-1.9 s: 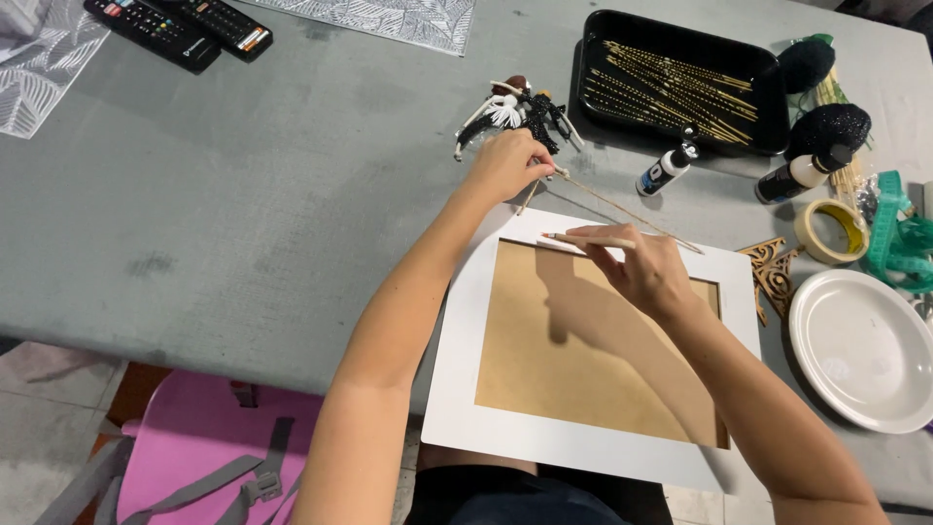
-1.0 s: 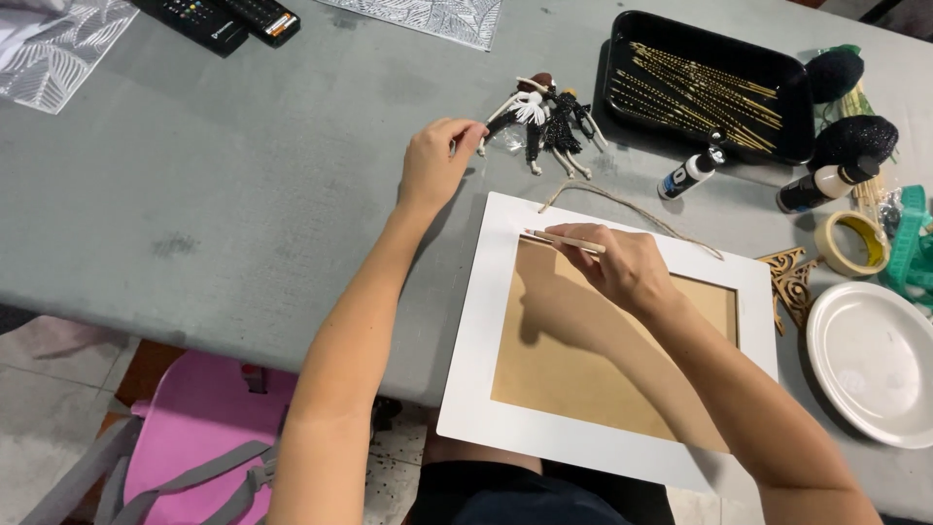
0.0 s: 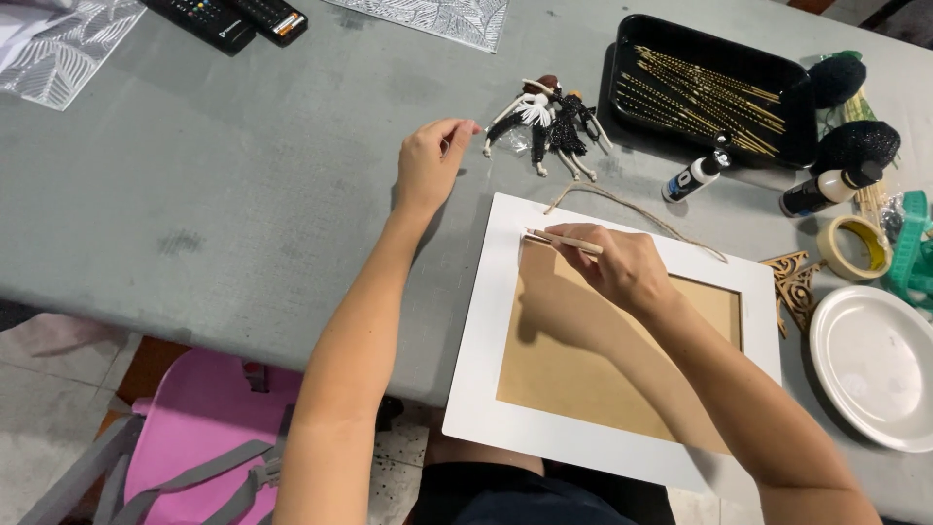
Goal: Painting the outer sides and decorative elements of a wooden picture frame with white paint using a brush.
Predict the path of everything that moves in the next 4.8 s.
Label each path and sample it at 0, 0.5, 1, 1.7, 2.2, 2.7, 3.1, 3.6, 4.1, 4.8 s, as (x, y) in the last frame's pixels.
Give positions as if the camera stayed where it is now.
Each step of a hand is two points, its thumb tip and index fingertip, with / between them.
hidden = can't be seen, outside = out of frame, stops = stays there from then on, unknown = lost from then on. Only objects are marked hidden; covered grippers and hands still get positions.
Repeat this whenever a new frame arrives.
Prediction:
flat paintbrush with orange bristles: (563, 241) (558, 242) (642, 259) (615, 224) (622, 251) (662, 267) (653, 261) (649, 265) (648, 259) (618, 259)
right hand: (561, 243)/(570, 246) (556, 245)/(562, 247) (634, 254)/(652, 254) (616, 226)/(621, 224) (624, 259)/(627, 254) (652, 257)/(657, 256) (649, 258)/(657, 255) (646, 264)/(660, 264) (651, 261)/(661, 263) (617, 263)/(627, 263)

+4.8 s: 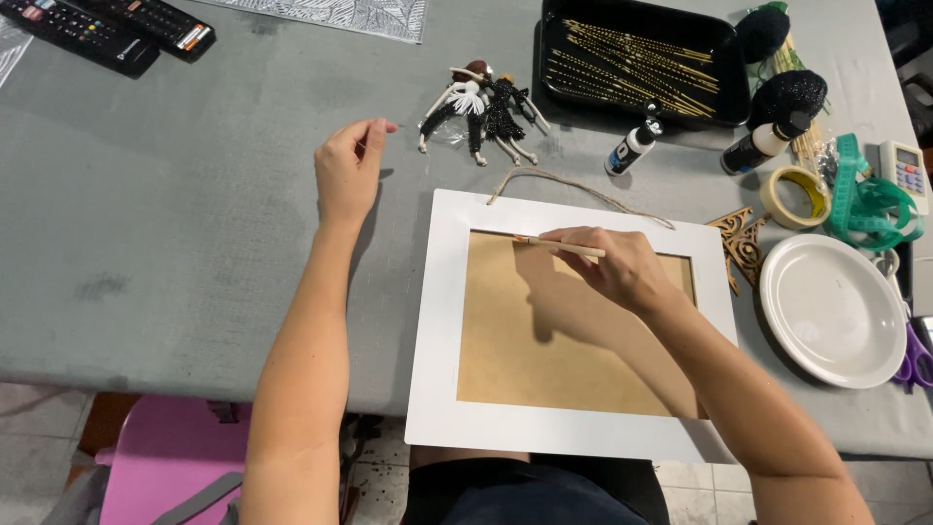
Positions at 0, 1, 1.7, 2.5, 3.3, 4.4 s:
flat paintbrush with orange bristles: (558, 245) (696, 250) (644, 273) (645, 249) (678, 251) (682, 264)
right hand: (559, 249)/(568, 248) (684, 241)/(706, 252) (635, 273)/(652, 271) (643, 244)/(653, 243) (676, 247)/(685, 246) (676, 262)/(690, 265)

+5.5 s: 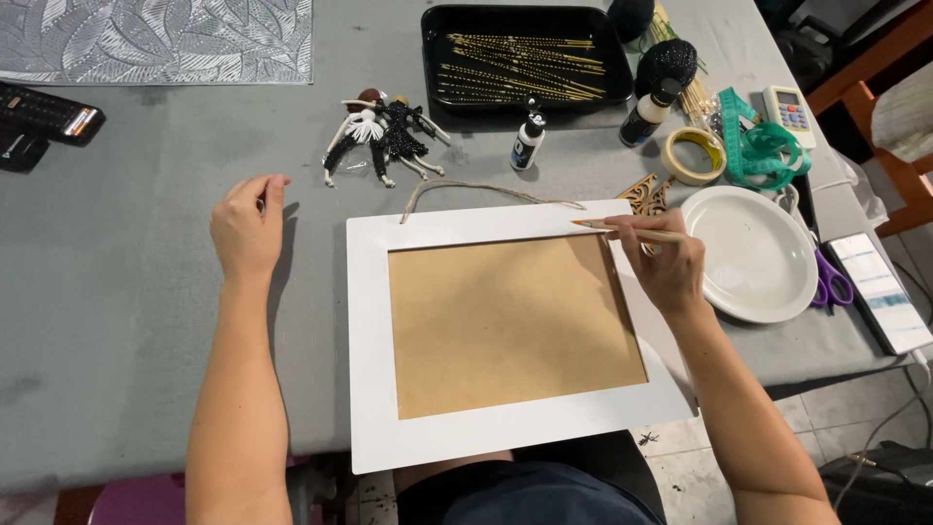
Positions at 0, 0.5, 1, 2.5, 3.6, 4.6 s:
flat paintbrush with orange bristles: (624, 230) (634, 231) (638, 230) (716, 304) (657, 341) (877, 333)
white plate: (746, 254) (746, 254) (746, 254) (746, 254) (746, 254) (732, 304)
left hand: (275, 173)/(284, 185) (274, 171)/(283, 184) (274, 171)/(283, 185) (267, 363)/(280, 345) (379, 509)/(358, 484) (689, 345)/(713, 332)
right hand: (620, 220)/(639, 224) (623, 222)/(644, 230) (635, 221)/(650, 226) (756, 311)/(761, 307) (698, 339)/(684, 335) (931, 344)/(924, 338)

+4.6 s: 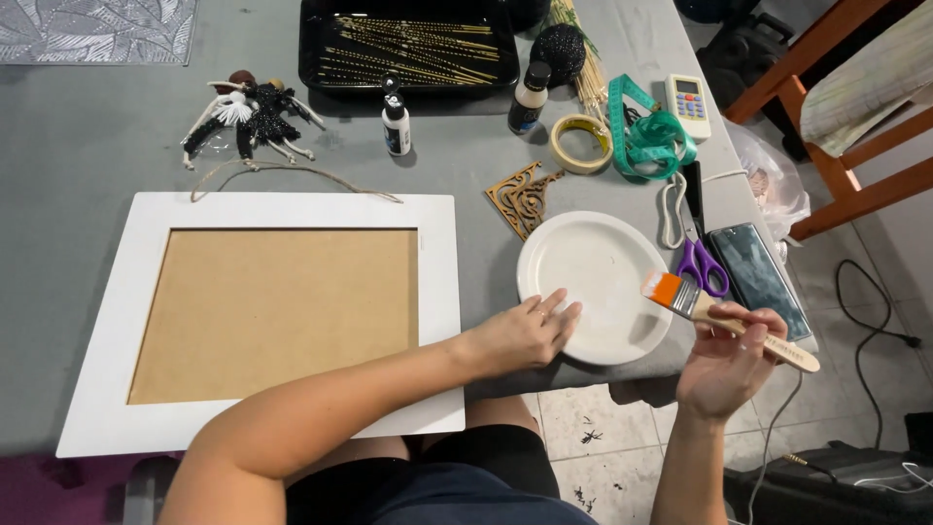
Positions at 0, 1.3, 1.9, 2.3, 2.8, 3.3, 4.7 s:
flat paintbrush with orange bristles: (714, 314) (668, 314) (634, 306) (636, 308) (620, 311) (615, 321) (634, 321)
white plate: (596, 287) (577, 291) (573, 293) (571, 298) (541, 311) stops
left hand: (553, 329)/(577, 316) (554, 264)/(581, 235) (542, 298)/(575, 249) (530, 307)/(529, 272) (517, 309)/(519, 297) (499, 272)/(517, 241) (548, 203)/(508, 174)
right hand: (759, 324)/(755, 319) (690, 326)/(690, 314) (649, 319)/(652, 305) (656, 320)/(657, 305) (632, 330)/(635, 316) (622, 347)/(625, 336) (648, 341)/(646, 333)

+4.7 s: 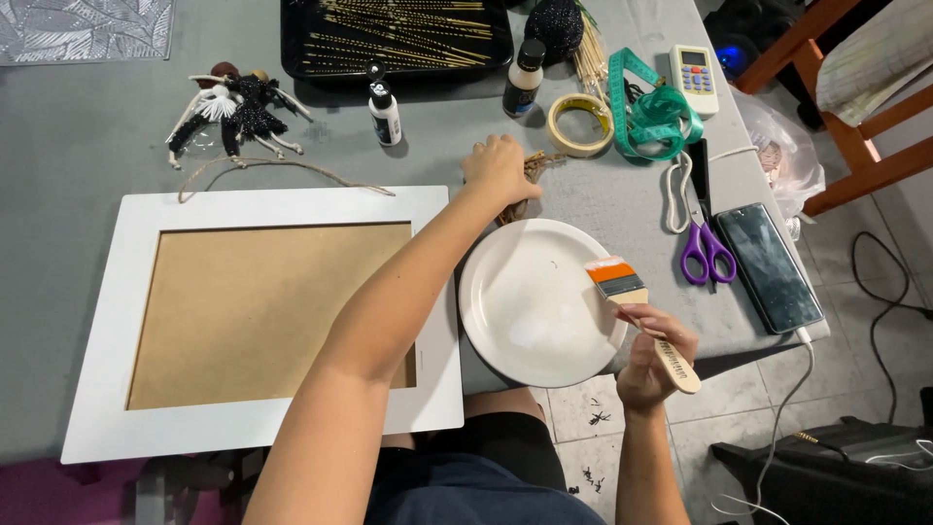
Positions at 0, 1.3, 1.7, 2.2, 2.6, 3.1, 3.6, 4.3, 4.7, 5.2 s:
flat paintbrush with orange bristles: (636, 312) (636, 335) (628, 317) (633, 309) (638, 268) (629, 259) (635, 270) (638, 226) (638, 245) (698, 240)
carved wooden corner ornament: (513, 201) (537, 310) (531, 299) (530, 309) (539, 260) (536, 252) stops
white paint bottle with black flip cap: (385, 114) (385, 114) (385, 114) (385, 114) (385, 114) (385, 114) (385, 114) (512, 181) (573, 257) (599, 275)
left hand: (548, 190)/(506, 160) (512, 315)/(512, 301) (497, 304)/(503, 274) (511, 360)/(486, 270) (454, 319)/(440, 270) (434, 312)/(424, 306) (397, 182)/(337, 127) (546, 215)/(540, 174) (598, 290)/(595, 230) (423, 442)/(437, 395)
right hand: (650, 333)/(649, 324) (573, 365)/(592, 340) (572, 326)/(576, 315) (580, 320)/(582, 314) (589, 278)/(589, 274) (581, 268)/(583, 263) (609, 285)/(601, 267) (550, 266)/(580, 206) (563, 267)/(583, 240) (621, 260)/(595, 255)

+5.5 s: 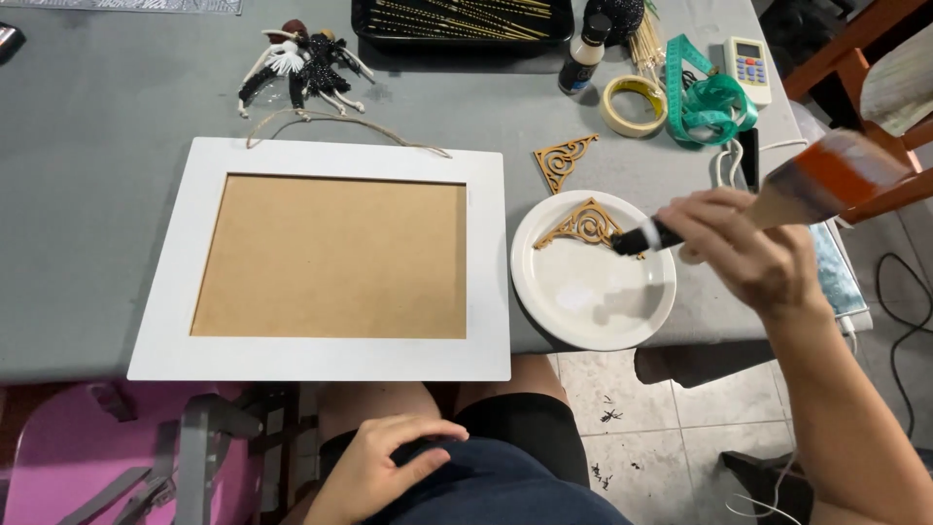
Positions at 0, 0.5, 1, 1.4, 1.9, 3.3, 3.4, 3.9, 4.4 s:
flat paintbrush with orange bristles: (787, 197) (779, 234) (758, 226) (785, 223) (830, 223) (632, 226) (623, 222) (584, 234) (564, 234)
white plate: (593, 270) (593, 270) (593, 270) (593, 270) (592, 272) (515, 281) stops
white paint bottle with black flip cap: (659, 235) (657, 262) (645, 257) (662, 246) (686, 238) (556, 269) (552, 270) (527, 290) (518, 294)
left hand: (450, 452)/(463, 438) (398, 402)/(402, 361) (194, 392)/(237, 359) (80, 435)/(113, 411) (520, 282)/(507, 290) (450, 288)/(431, 305) stops
right hand: (671, 223)/(668, 209) (677, 254)/(666, 234) (681, 236)/(653, 231) (690, 227)/(672, 222) (695, 236)/(698, 217) (582, 236)/(566, 247) (581, 241)/(568, 251) (551, 259)/(555, 275) (531, 254)/(542, 276)

